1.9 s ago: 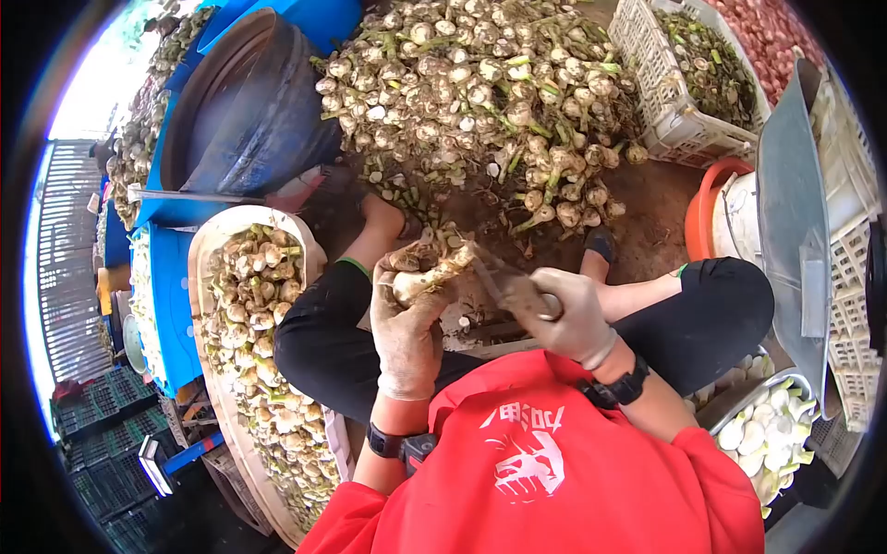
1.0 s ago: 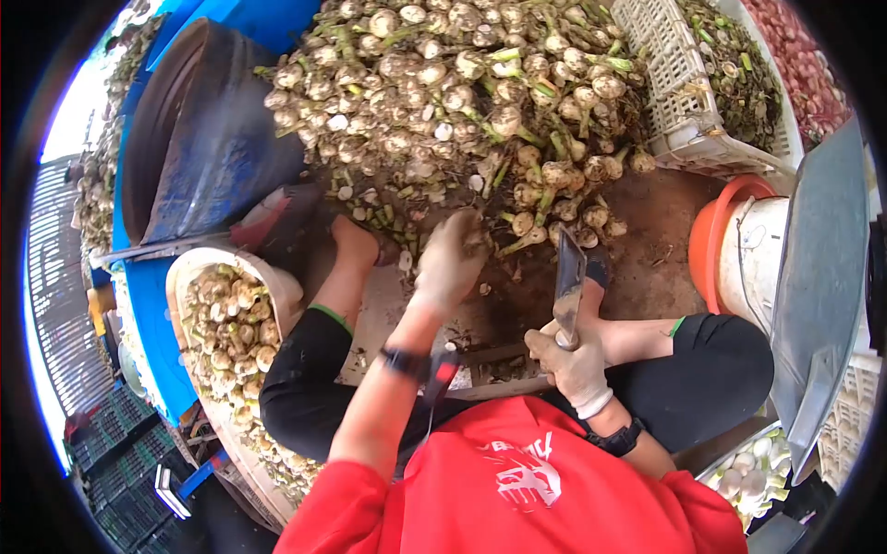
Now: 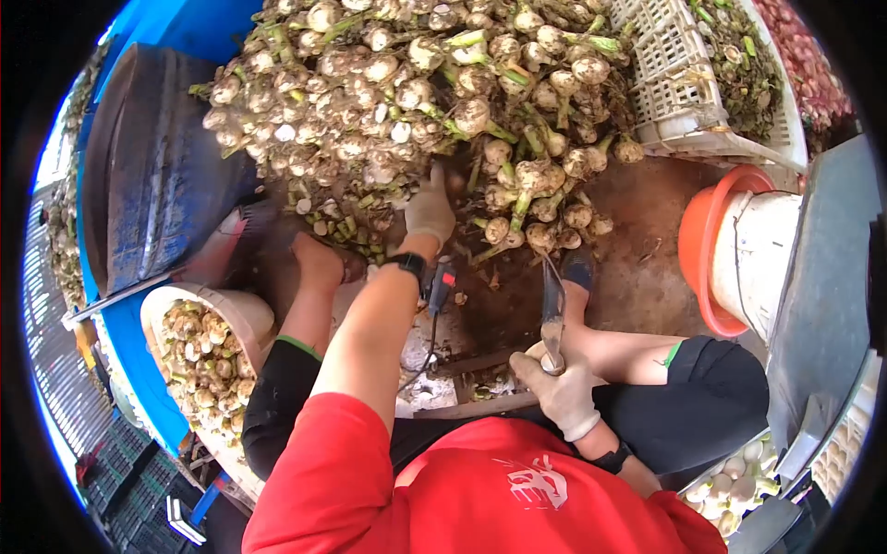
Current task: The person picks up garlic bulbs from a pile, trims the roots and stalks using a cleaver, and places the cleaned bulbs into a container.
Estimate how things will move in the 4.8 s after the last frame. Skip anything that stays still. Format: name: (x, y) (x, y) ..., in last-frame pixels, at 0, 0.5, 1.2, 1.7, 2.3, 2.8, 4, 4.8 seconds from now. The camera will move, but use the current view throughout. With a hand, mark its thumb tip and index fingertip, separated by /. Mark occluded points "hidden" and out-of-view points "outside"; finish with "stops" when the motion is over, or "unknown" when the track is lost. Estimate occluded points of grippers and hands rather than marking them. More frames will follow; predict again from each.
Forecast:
metal cleaver: (552, 307) (472, 402) (458, 458) (499, 417) (520, 412) (577, 307) (472, 380) (495, 404)
garlic bulb with stalk: hidden (389, 409) (382, 493) (339, 485) (231, 521) hidden hidden hidden
garlic bulb with stalk: hidden hidden hidden hidden hidden hidden (392, 524) (260, 515)
left hand: (437, 210)/(431, 164) (439, 436)/(386, 360) (420, 490)/(368, 480) (375, 492)/(314, 461) (238, 510)/(217, 512) (486, 270)/(473, 223) (427, 511)/(360, 518) (274, 503)/(244, 500)
right hand: (514, 360)/(526, 373) (503, 411)/(516, 409) (510, 464)/(518, 466) (506, 442)/(534, 445) (501, 458)/(521, 461) (526, 365)/(537, 380) (511, 405)/(524, 404) (503, 437)/(526, 432)

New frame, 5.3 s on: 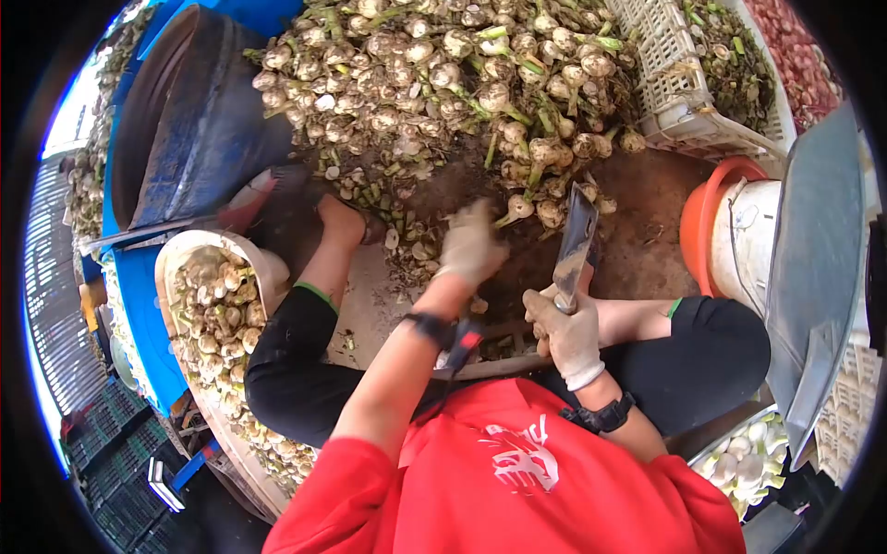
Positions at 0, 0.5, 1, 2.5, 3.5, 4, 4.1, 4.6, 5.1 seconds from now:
metal cleaver: (574, 247) (541, 245) (419, 403) (523, 279) (420, 387) (524, 287) (500, 315) (462, 318) (549, 245)
garlic bulb with stalk: (520, 208) (469, 215) (387, 365) hidden hidden hidden hidden hidden hidden
garlic bulb with stalk: hidden hidden hidden hidden (409, 345) (371, 452) (364, 387) (345, 403) (213, 396)
left hand: (503, 247)/(483, 200) (480, 241)/(478, 194) (437, 369)/(361, 315) (410, 263)/(388, 207) (461, 374)/(396, 301) (411, 432)/(337, 406) (407, 389)/(344, 358) (391, 408)/(330, 367) (220, 373)/(187, 364)
right hand: (527, 294)/(536, 310) (515, 297)/(530, 311) (489, 388)/(500, 381) (508, 322)/(525, 334) (493, 372)/(501, 367) (535, 315)/(546, 321) (515, 349)/(535, 348) (477, 354)/(492, 346) (508, 303)/(528, 322)

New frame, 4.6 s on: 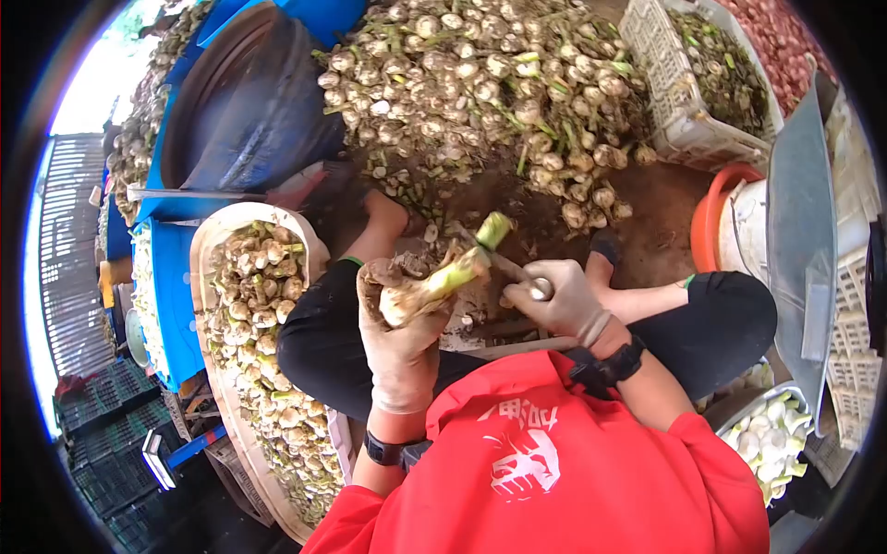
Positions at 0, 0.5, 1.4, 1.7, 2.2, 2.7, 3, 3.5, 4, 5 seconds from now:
metal cleaver: (504, 266) (575, 214) (539, 230) (459, 323) (538, 272) (485, 308) (567, 246) (602, 212) (541, 231) (534, 263)
garlic bulb with stalk: (407, 301) (258, 316) hidden hidden hidden hidden hidden hidden hidden hidden
garlic bulb with stalk: hidden hidden (471, 223) (446, 272) (418, 323) (424, 301) (231, 367) hidden hidden hidden
garlic bulb with stalk: hidden hidden hidden hidden hidden hidden hidden hidden (469, 200) (397, 287)
left hand: (450, 305)/(399, 267) (270, 297)/(241, 280) (480, 255)/(479, 197) (484, 301)/(447, 239) (455, 319)/(401, 275) (458, 314)/(428, 266) (228, 354)/(207, 350) (549, 206)/(537, 189) (473, 227)/(466, 175) (430, 293)/(393, 259)
right hand: (517, 299)/(529, 293) (542, 262)/(560, 278) (539, 275)/(561, 285) (526, 317)/(535, 305) (554, 297)/(570, 308) (513, 322)/(529, 311) (556, 301)/(573, 313) (561, 249)/(568, 264) (543, 273)/(559, 282) (537, 308)/(554, 312)

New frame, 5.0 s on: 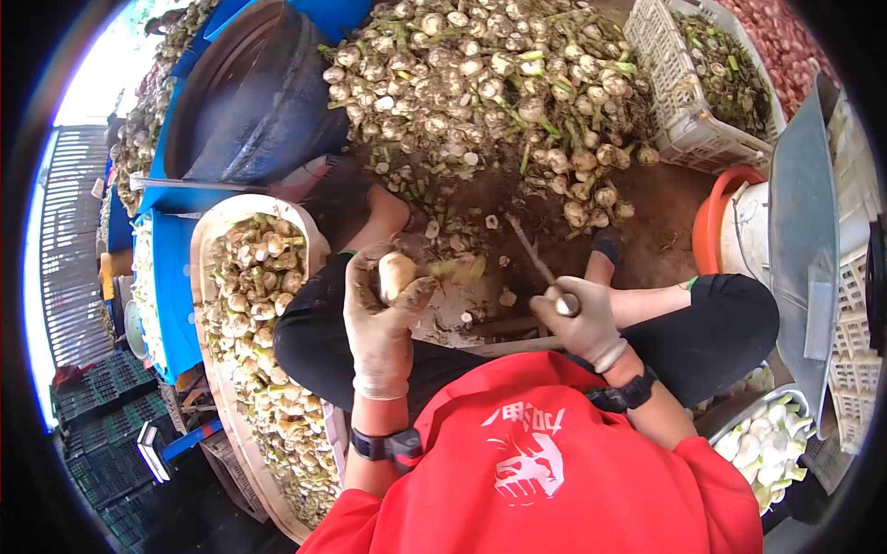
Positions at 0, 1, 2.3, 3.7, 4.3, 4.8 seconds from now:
metal cleaver: (535, 258) (492, 248) (475, 104) (525, 198) (521, 209) (744, 79)
handful of garlic trimmings: hidden hidden hidden (497, 199) (505, 198) (727, 53)
left hand: (429, 283)/(392, 247) (276, 333)/(247, 325) (218, 411)/(195, 406) (486, 213)/(481, 194) (493, 202)/(487, 195) (703, 40)/(689, 27)
right hand: (537, 303)/(554, 307) (486, 300)/(501, 312) (481, 148)/(477, 141) (528, 213)/(535, 208) (513, 219)/(513, 216) (731, 75)/(732, 74)

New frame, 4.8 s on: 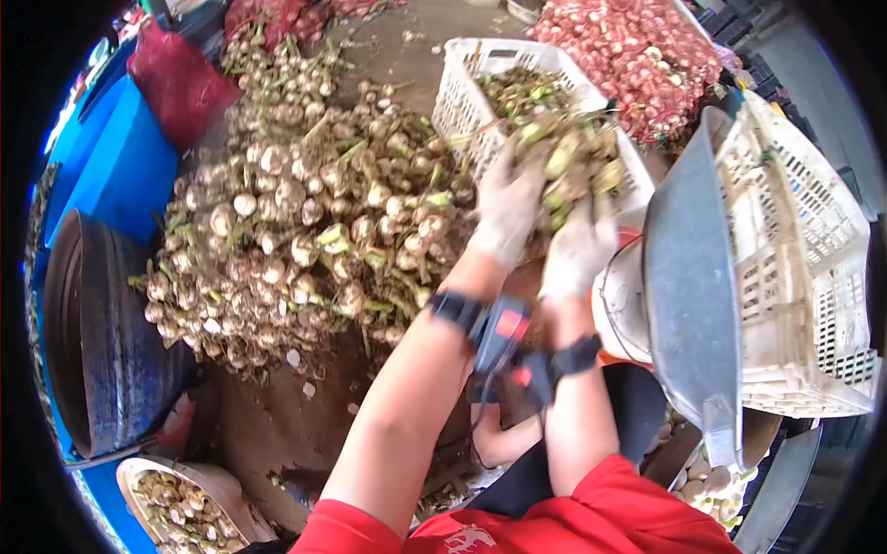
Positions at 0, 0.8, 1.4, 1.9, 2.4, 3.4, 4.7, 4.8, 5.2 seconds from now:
metal cleaver: (599, 187) (517, 302) (496, 314) (473, 324) (412, 346) outside (535, 379) (549, 400) (433, 446)
left hand: (537, 159)/(514, 134) (474, 415)/(480, 393) (475, 295)/(484, 282) (412, 342)/(422, 321) (334, 418)/(331, 391) (394, 478)/(391, 467) (399, 405)/(398, 371) (383, 420)/(373, 389) (335, 466)/(332, 461)
right hand: (580, 192)/(580, 183) (507, 318)/(509, 319) (494, 325)/(500, 320) (479, 342)/(485, 336) (413, 369)/(411, 362) outside (519, 453)/(521, 442) (509, 467)/(515, 468) (432, 502)/(451, 502)

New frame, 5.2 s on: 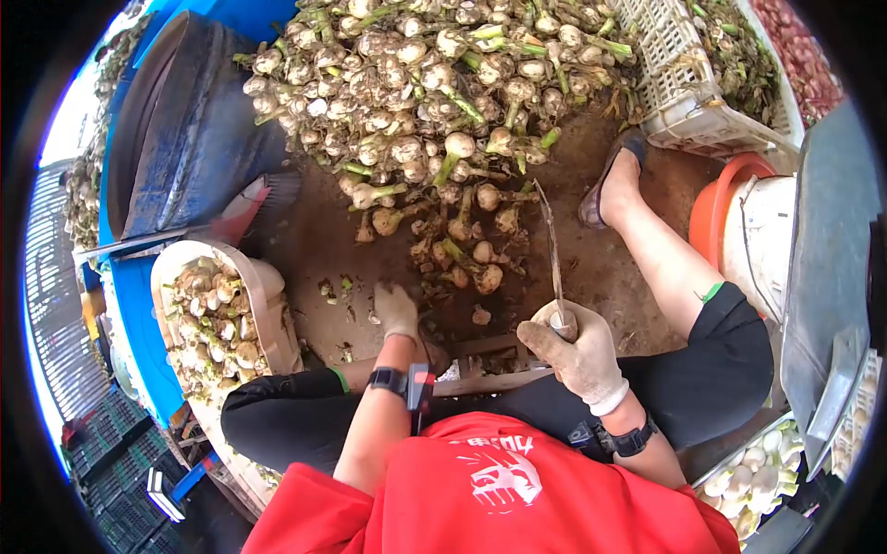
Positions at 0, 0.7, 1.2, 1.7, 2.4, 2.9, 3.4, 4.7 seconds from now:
metal cleaver: (553, 249) (492, 285) (366, 491) (370, 460) (474, 346) (486, 349) (508, 270) (424, 406)
garlic bulb with stalk: hidden (375, 327) (351, 472) (339, 439) (322, 429) (192, 466) hidden hidden
left hand: (400, 285)/(398, 280) (407, 350)/(374, 287) (389, 481)/(333, 447) (379, 451)/(317, 423) (358, 438)/(320, 410) (204, 445)/(179, 443) (367, 247)/(334, 232) (399, 438)/(324, 425)
right hand: (521, 327)/(539, 340) (501, 342)/(525, 343) (429, 488)/(436, 486) (428, 468)/(444, 467) (469, 398)/(493, 396) (478, 404)/(501, 412) (475, 327)/(493, 346) (462, 422)/(468, 418)

